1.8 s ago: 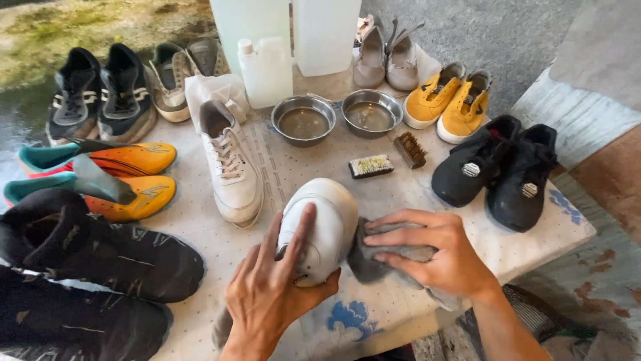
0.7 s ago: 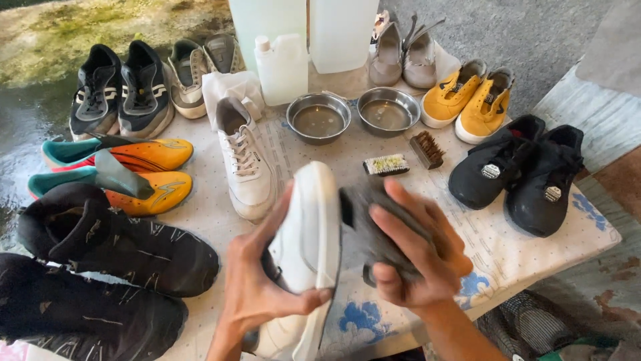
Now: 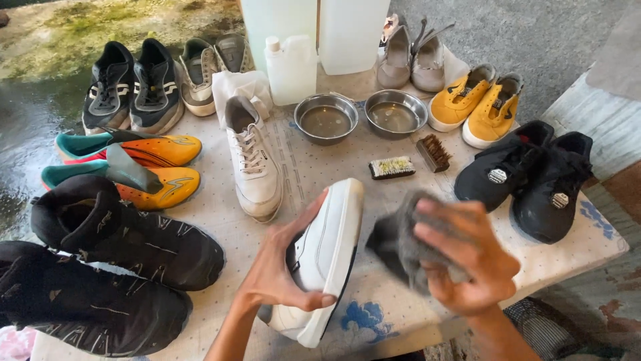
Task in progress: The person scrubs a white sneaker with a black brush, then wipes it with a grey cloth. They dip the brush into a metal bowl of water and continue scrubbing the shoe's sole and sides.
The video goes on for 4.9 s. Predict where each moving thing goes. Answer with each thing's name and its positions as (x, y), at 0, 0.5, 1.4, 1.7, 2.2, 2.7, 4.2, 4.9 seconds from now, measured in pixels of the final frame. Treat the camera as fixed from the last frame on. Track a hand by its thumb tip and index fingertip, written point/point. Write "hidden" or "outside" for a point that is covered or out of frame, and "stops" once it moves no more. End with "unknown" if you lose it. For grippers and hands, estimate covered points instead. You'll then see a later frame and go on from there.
white sneaker with navy and cream sole: (322, 259) (317, 259) (332, 261) (319, 263) (314, 259) (275, 225) (287, 203) (295, 195)
grey cloth: (411, 241) (387, 243) (390, 230) (395, 229) (393, 258) (409, 234) (396, 218) (396, 218)
black brush with white bristles: (392, 167) (392, 167) (392, 167) (392, 167) (392, 167) (392, 167) (403, 148) (396, 106)
left hand: (327, 291)/(325, 189) (330, 292)/(340, 194) (345, 294)/(343, 197) (300, 309)/(331, 232) (278, 292)/(332, 219) (227, 200)/(305, 137) (272, 247)/(287, 163) (265, 218)/(291, 152)
right hand: (420, 261)/(419, 230) (329, 265)/(339, 257) (361, 206)/(369, 194) (375, 188)/(372, 181) (367, 219)/(362, 196) (398, 217)/(401, 203) (407, 151)/(419, 120) (389, 106)/(394, 93)

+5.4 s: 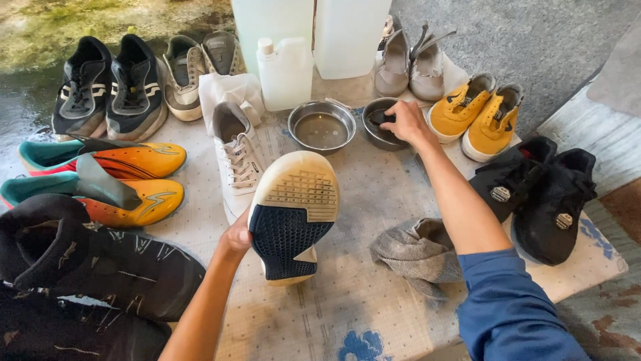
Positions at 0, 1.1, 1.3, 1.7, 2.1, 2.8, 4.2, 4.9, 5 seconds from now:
white sneaker with navy and cream sole: (291, 216) (296, 216) (298, 219) (307, 222) (311, 218) (306, 217) (328, 215) (337, 220) (341, 216)
black brush with white bristles: (383, 119) (398, 102) (398, 104) (398, 106) (399, 108) (412, 86) (423, 52) (429, 53) (399, 111)
left hand: (211, 272)/(243, 204) (269, 244)/(301, 169) (270, 251)/(304, 176) (284, 263)/(318, 186) (288, 251)/(319, 182) (285, 243)/(310, 174) (316, 236)/(330, 167) (350, 255)/(340, 182) (354, 258)/(344, 182)
right hand: (384, 127)/(387, 112) (394, 109)/(403, 84) (393, 111)/(400, 88) (395, 114)/(403, 91) (396, 114)/(401, 91) (408, 98)/(410, 79) (411, 73)/(414, 57) (415, 76)/(418, 59) (404, 102)/(402, 92)

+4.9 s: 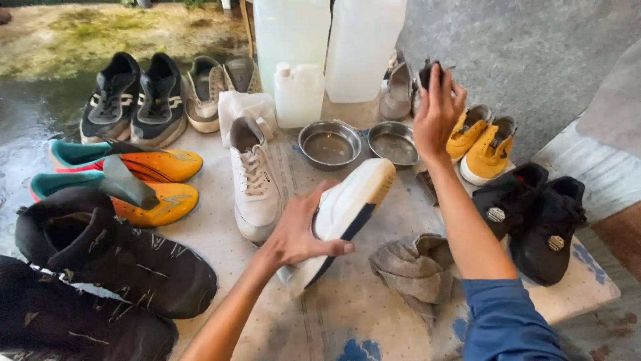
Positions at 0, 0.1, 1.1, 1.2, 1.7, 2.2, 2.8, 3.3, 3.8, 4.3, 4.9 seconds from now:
white sneaker with navy and cream sole: (340, 219) (344, 215) (326, 202) (324, 213) (333, 231) (310, 246) (347, 252) (339, 230) (340, 218) (330, 217) (323, 199)
black brush with white bristles: (428, 76) (399, 127) (398, 123) (398, 122) (408, 102) (398, 114) (400, 118) (425, 68) (400, 113) (399, 120) (390, 130)
left hand: (352, 250)/(345, 185) (356, 252)/(348, 185) (330, 218)/(323, 176) (332, 229)/(324, 182) (336, 283)/(325, 197) (304, 302)/(294, 199) (349, 291)/(360, 211) (334, 263)/(334, 187) (342, 261)/(339, 181) (334, 251)/(326, 179) (329, 234)/(317, 164)
right hand: (415, 97)/(418, 81) (404, 120)/(402, 111) (418, 94)/(411, 100) (405, 120)/(404, 105) (412, 106)/(415, 87) (400, 120)/(402, 103) (405, 121)/(406, 102) (418, 88)/(413, 71) (398, 122)/(396, 105) (408, 109)/(409, 99) (391, 124)/(390, 108)

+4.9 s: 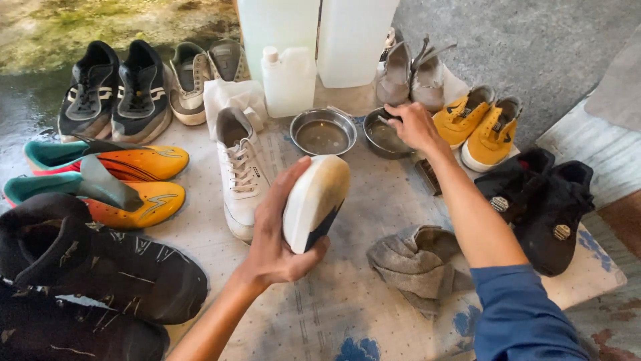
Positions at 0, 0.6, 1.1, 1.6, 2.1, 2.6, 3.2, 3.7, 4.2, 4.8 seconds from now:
white sneaker with navy and cream sole: (314, 204) (314, 204) (324, 208) (313, 200) (312, 200) (314, 198) (324, 200) (346, 215) (325, 203) (319, 198)
black brush with white bristles: (389, 119) (392, 105) (409, 101) (391, 116) (430, 29) (448, 33) (409, 93) (423, 114) (404, 133) (396, 158)
left hand: (322, 241)/(307, 165) (324, 241)/(308, 166) (333, 244)/(320, 171) (323, 234)/(305, 160) (323, 234)/(304, 159) (325, 236)/(307, 161) (338, 234)/(321, 158) (366, 250)/(351, 177) (342, 244)/(320, 158) (339, 231)/(309, 152)
right hand: (390, 113)/(388, 96) (392, 111)/(391, 91) (402, 100)/(415, 88) (390, 123)/(385, 107) (430, 52)/(430, 25) (436, 50)/(449, 24) (417, 86)/(412, 68) (436, 106)/(419, 110) (434, 120)/(416, 115) (404, 215)/(406, 115)

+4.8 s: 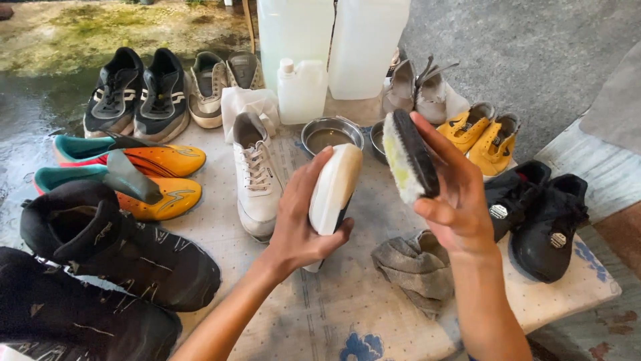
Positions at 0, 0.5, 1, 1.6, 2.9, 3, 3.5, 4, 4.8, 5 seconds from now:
black brush with white bristles: (409, 156) (376, 142) (362, 143) (370, 145) (373, 135) (368, 143) (379, 147) (376, 156) (377, 135) (369, 149)
left hand: (351, 224)/(328, 149) (350, 218)/(327, 149) (346, 218)/(324, 144) (350, 222)/(329, 148) (349, 221)/(329, 150) (348, 221)/(328, 150) (368, 231)/(334, 170) (362, 231)/(330, 166) (368, 234)/(336, 168) (372, 240)/(338, 171)
right hand: (415, 206)/(418, 119) (359, 196)/(378, 105) (347, 193)/(356, 112) (363, 190)/(369, 119) (363, 170)/(375, 111) (361, 180)/(367, 120) (373, 197)/(384, 122) (365, 197)/(366, 147) (363, 165)/(373, 121) (377, 179)/(364, 125)

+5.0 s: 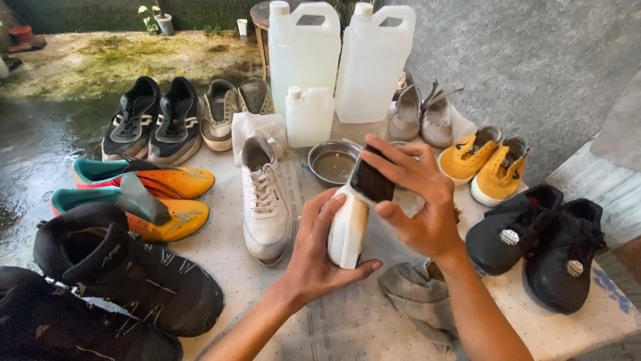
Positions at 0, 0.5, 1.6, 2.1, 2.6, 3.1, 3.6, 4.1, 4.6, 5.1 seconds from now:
white sneaker with navy and cream sole: (348, 228) (337, 219) (337, 218) (332, 218) (331, 217) (328, 217) (324, 245) (335, 255) (326, 245) (322, 232)
black brush with white bristles: (372, 178) (372, 167) (366, 169) (361, 183) (361, 171) (357, 176) (349, 191) (365, 206) (357, 217) (350, 198)
left hand: (377, 267)/(342, 197) (371, 260)/(329, 189) (370, 261)/(325, 189) (366, 261)/(320, 189) (361, 256)/(313, 188) (356, 252)/(308, 187) (339, 282)/(302, 221) (359, 291)/(322, 235) (351, 279)/(312, 224) (342, 262)/(303, 206)
right hand: (379, 207)/(366, 154) (367, 190)/(368, 150) (357, 189)/(362, 149) (359, 199)/(355, 155) (357, 187)/(357, 152) (355, 194)/(353, 156) (351, 205)/(344, 165) (365, 226)/(348, 182) (351, 239)/(346, 186) (342, 225)/(347, 170)

